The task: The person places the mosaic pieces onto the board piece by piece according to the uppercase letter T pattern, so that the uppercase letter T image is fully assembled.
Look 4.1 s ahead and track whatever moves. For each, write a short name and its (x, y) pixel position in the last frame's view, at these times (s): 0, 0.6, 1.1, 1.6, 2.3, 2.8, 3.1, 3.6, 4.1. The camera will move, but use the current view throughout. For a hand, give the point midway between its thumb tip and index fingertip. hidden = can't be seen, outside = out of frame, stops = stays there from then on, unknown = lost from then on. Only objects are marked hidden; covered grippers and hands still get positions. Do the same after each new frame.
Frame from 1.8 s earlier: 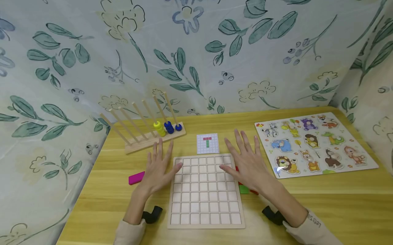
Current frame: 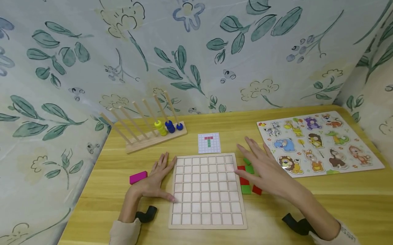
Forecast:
red square mosaic tile: (257, 190) (257, 190) (257, 190) (258, 190) (257, 190) (244, 174) (224, 168) (212, 167) (211, 168)
right hand: (239, 158) (256, 178) (261, 190) (260, 192) (261, 193) (248, 176) (229, 170) (217, 169) (215, 171)

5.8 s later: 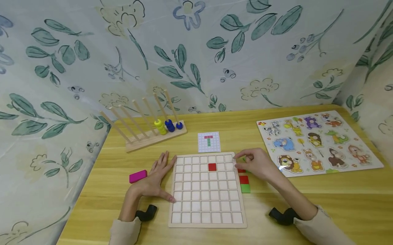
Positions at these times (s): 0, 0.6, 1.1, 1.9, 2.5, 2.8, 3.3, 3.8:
red square mosaic tile: (241, 170) (241, 170) (241, 168) (241, 167) (232, 162) (216, 163) (205, 165) (204, 166)
right hand: (238, 163) (246, 168) (245, 169) (246, 168) (236, 163) (221, 164) (208, 167) (207, 168)

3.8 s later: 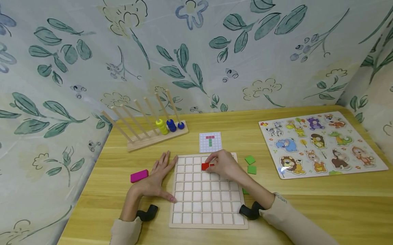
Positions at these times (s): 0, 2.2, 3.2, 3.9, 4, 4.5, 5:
red square mosaic tile: (246, 181) (246, 181) (245, 180) (246, 176) (246, 176) (247, 176) (246, 172)
right hand: (208, 169) (233, 161) (249, 179) (250, 177) (250, 177) (251, 178) (251, 174)

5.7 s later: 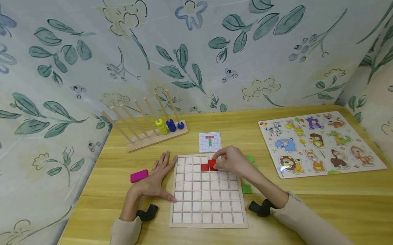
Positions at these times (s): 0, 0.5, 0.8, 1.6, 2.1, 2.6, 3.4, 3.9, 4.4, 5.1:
red square mosaic tile: (212, 163) (198, 165) stops
green square mosaic tile: (253, 170) (253, 170) (253, 170) (253, 170) (253, 170) (253, 170) (253, 170) (253, 169) (252, 170) (229, 170)
right hand: (216, 165) (201, 168) (200, 170) (200, 171) (200, 170) (200, 169) (251, 165) (257, 171) (256, 173) (233, 171)

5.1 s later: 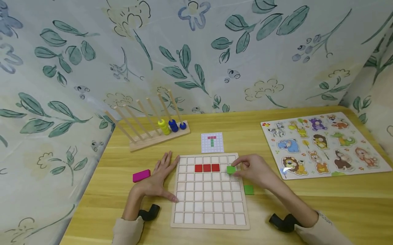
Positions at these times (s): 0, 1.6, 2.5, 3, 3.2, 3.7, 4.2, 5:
green square mosaic tile: (231, 170) (207, 176) stops
right hand: (235, 172) (211, 180) (211, 179) (244, 163) (256, 159) (255, 161) stops

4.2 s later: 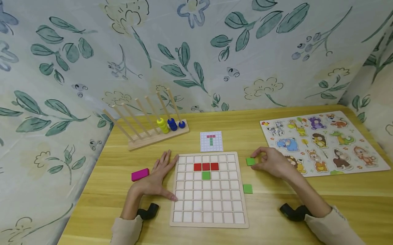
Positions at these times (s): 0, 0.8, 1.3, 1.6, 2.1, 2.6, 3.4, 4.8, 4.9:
green square mosaic tile: (251, 161) (248, 161) (231, 161) (214, 173) (205, 183) stops
right hand: (254, 164) (253, 163) (235, 163) (219, 175) (209, 186) (211, 188) (210, 188) (222, 180) (231, 177)

